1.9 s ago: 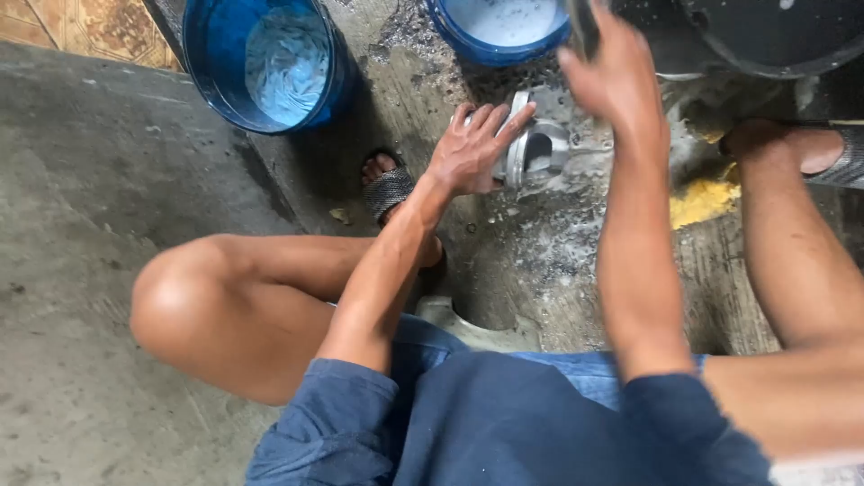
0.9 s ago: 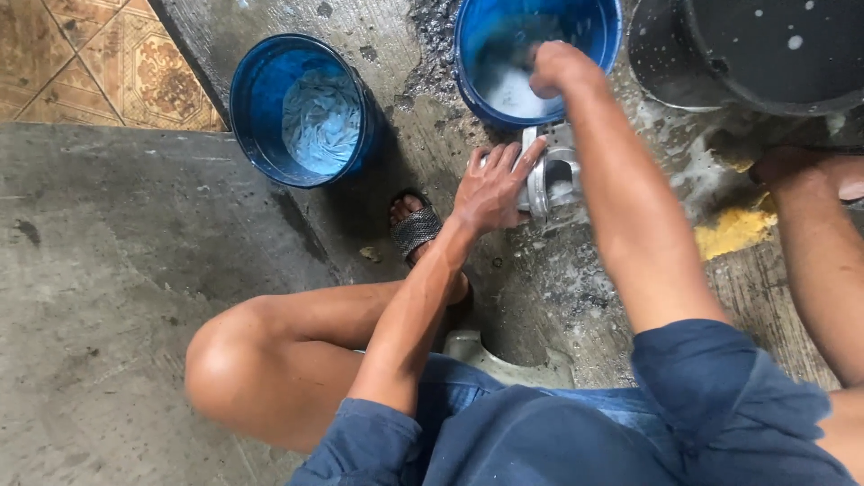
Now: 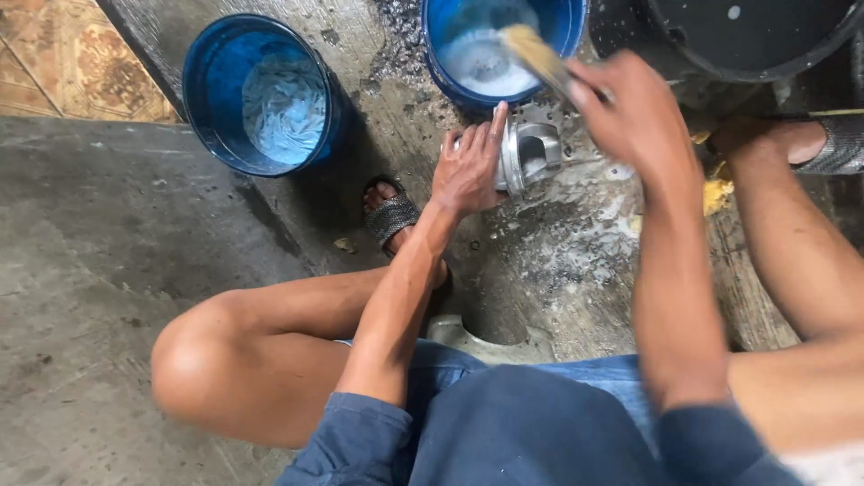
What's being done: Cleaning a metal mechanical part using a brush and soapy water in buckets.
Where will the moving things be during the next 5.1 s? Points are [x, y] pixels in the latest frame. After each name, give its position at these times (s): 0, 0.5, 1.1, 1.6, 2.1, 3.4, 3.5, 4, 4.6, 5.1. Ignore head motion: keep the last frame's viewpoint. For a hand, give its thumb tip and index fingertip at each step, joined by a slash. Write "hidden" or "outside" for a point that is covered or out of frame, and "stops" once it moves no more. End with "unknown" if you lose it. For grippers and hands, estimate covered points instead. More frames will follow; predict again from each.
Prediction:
silver metal housing: [524, 151] [526, 154] [542, 179] [513, 167] [475, 191] [514, 193] [523, 195] [524, 190] [525, 191] [543, 193]
wooden scrub brush: [543, 62] [549, 149] [562, 161] [571, 171] [536, 174] [539, 188] [542, 176] [561, 193] [541, 155] [627, 189]
left hand: [492, 189]/[502, 106] [506, 191]/[525, 108] [519, 174]/[542, 140] [526, 209]/[471, 139] [495, 238]/[438, 167] [493, 154]/[498, 160] [505, 149]/[507, 155] [511, 142]/[510, 153] [507, 145]/[511, 155] [547, 192]/[555, 142]
right hand: [570, 89]/[565, 77] [554, 190]/[566, 165] [566, 201]/[581, 177] [562, 195]/[556, 201] [512, 207]/[533, 199] [563, 219]/[557, 211] [571, 198]/[564, 205] [583, 205]/[572, 222] [565, 169]/[556, 176] [637, 215]/[628, 217]

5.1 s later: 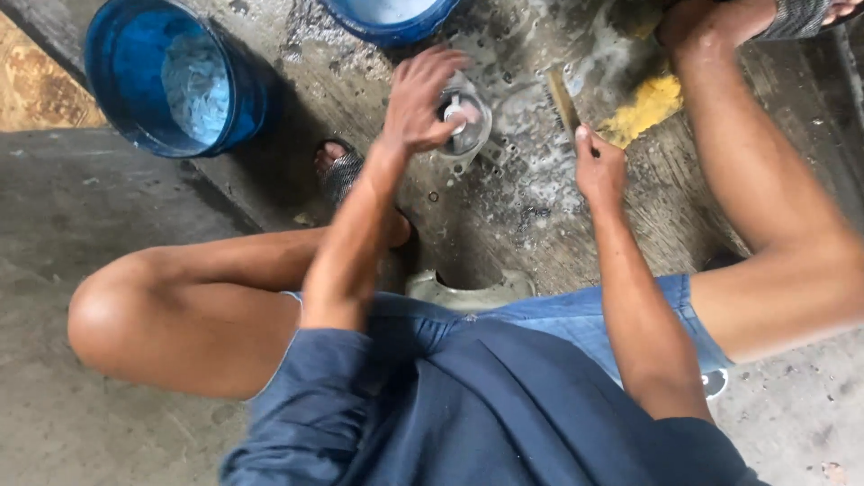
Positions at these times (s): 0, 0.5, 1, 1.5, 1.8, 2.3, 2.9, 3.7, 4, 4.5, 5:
wooden scrub brush: [564, 104] [516, 103] [479, 133] [469, 117] [472, 139] [513, 142] [494, 111] [494, 69] [511, 95] [491, 83] [518, 188]
left hand: [463, 118]/[466, 64] [473, 152]/[450, 103] [443, 149]/[439, 95] [415, 60]/[437, 75] [386, 75]/[414, 73] [392, 71]/[399, 70] [441, 67]/[435, 74] [443, 63]/[435, 73] [444, 64]/[435, 71] [446, 62]/[436, 70] [413, 76]/[430, 79]
right hand: [577, 129]/[575, 135] [535, 147]/[534, 127] [503, 158]/[493, 189] [494, 153]/[490, 146] [499, 164]/[496, 150] [532, 160]/[535, 148] [509, 136]/[514, 127] [513, 93]/[517, 90] [525, 111]/[525, 140] [507, 107]/[513, 88] [605, 119]/[622, 118]

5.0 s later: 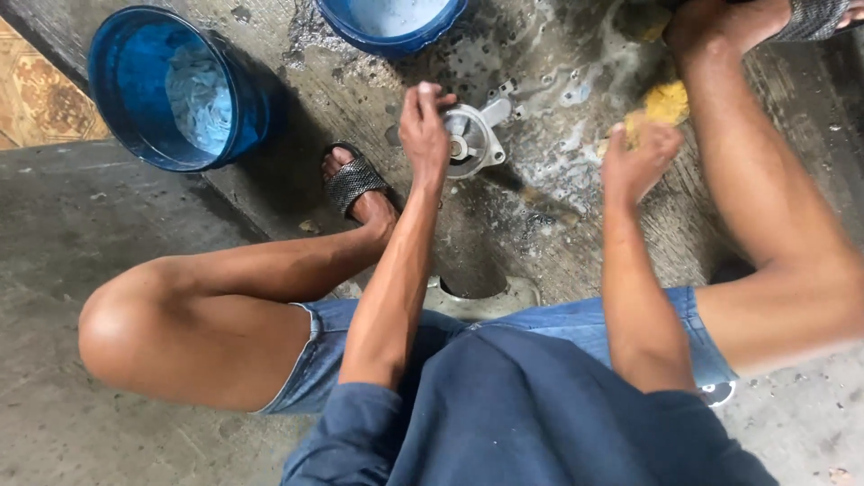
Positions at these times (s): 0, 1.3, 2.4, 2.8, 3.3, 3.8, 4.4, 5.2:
silver metal housing: [468, 139] [443, 130] [439, 137] [438, 145] [445, 131] [440, 137] [449, 141] [486, 133]
yellow sponge: [657, 108] hidden [451, 118] [419, 115] [450, 93] [466, 98] [486, 127] [482, 175]
blue bucket of soapy water: [390, 18] outside [406, 28] stops
left hand: [423, 88]/[441, 89] [386, 40]/[328, 11] [398, 129]/[412, 131] [393, 138]/[416, 129] [408, 123]/[409, 122] [405, 128]/[409, 122] [406, 145]/[409, 139] [466, 104]/[479, 99]

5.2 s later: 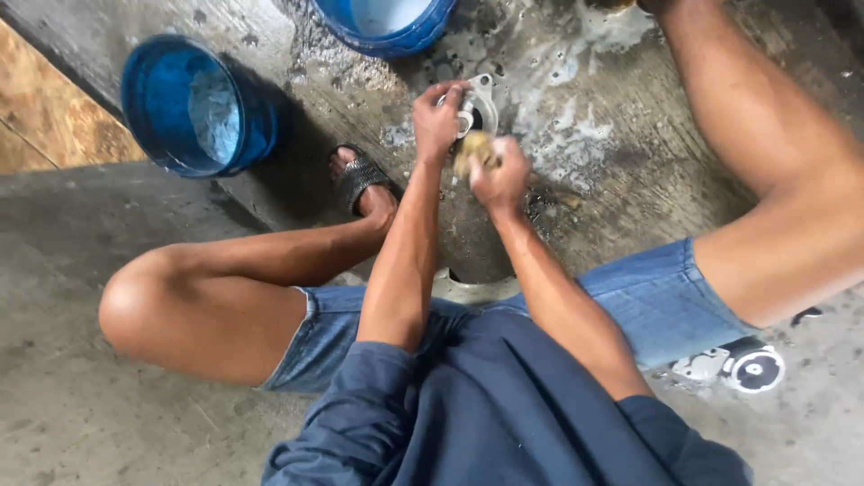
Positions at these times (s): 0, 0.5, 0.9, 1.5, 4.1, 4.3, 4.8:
silver metal housing: [471, 111] [477, 115] [471, 97] [448, 99] [432, 116] [415, 132] [435, 126]
yellow sponge: [474, 153] [471, 147] [498, 112] [463, 157] hidden [425, 109] [469, 166]
left hand: [454, 90]/[466, 85] [437, 89]/[457, 89] [455, 94]/[440, 84] [416, 133]/[406, 127] [420, 114]/[412, 104] [417, 119]/[413, 112] [407, 106]/[411, 110]
right hand: [480, 153]/[483, 142] [466, 157]/[461, 156] [503, 119]/[492, 117] [469, 169]/[458, 158] unknown

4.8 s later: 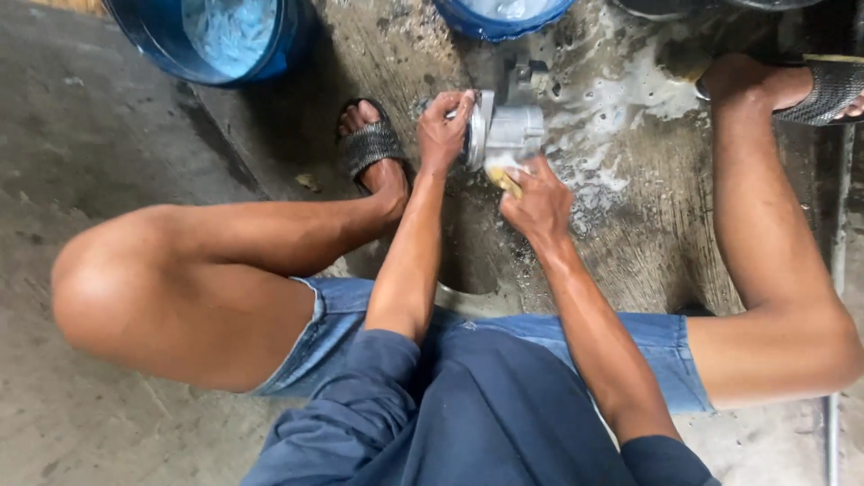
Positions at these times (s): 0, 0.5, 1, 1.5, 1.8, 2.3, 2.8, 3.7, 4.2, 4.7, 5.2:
silver metal housing: [502, 132] [484, 130] [475, 134] [492, 131] [502, 133] [512, 135] [509, 135] [498, 178] [533, 174] [548, 122] [540, 122]
yellow sponge: [505, 178] [505, 117] [491, 97] [512, 109] [503, 88] [531, 174] [544, 155] [527, 134] [582, 112] [597, 60] [549, 72]
left hand: [470, 92]/[469, 96] [487, 109]/[475, 94] [474, 103]/[472, 93] [490, 118]/[478, 97] [497, 166]/[475, 93] [484, 185]/[490, 86] [485, 177]/[496, 82] [516, 220]/[470, 126] [508, 186]/[491, 132] [544, 136]/[515, 90] [551, 110]/[522, 81]
right hand: [509, 184]/[509, 167] [509, 137]/[507, 105] [493, 113]/[499, 91] [514, 127]/[523, 124] [526, 101]/[527, 113] [546, 183]/[534, 172] [554, 169]/[552, 155] [523, 157]/[541, 128] [573, 139]/[588, 124] [584, 91]/[603, 64] [559, 95]/[557, 77]

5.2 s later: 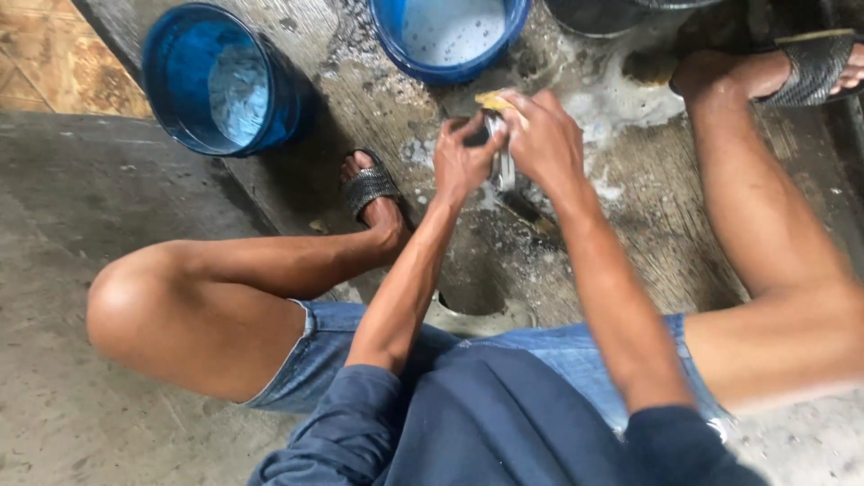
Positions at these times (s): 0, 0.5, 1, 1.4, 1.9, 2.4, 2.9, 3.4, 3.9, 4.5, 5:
silver metal housing: [499, 146] [531, 115] [528, 96] [494, 103] [487, 105] [471, 113] [471, 101] [476, 102] [485, 100] [478, 98] [476, 96]
yellow sponge: [497, 103] [546, 102] [531, 149] [541, 84] [558, 95] [543, 107] [518, 138] [501, 156] [483, 125] [509, 120] [521, 109]
left hand: [502, 134]/[480, 114] [541, 136]/[496, 94] [532, 141]/[512, 65] [499, 146]/[458, 76] [482, 152]/[442, 84] [477, 161]/[428, 107] [475, 153]/[424, 100] [473, 149]/[427, 100] [483, 151]/[440, 97] [476, 143]/[435, 93] [477, 144]/[441, 90]
right hand: [508, 120]/[507, 105] [563, 136]/[561, 116] [532, 161]/[540, 145] [562, 93]/[556, 80] [532, 81]/[578, 74] [528, 97]/[557, 78] [515, 133]/[529, 123] [499, 173]/[505, 137] [488, 134]/[489, 118] [514, 143]/[518, 114] [519, 127]/[531, 110]

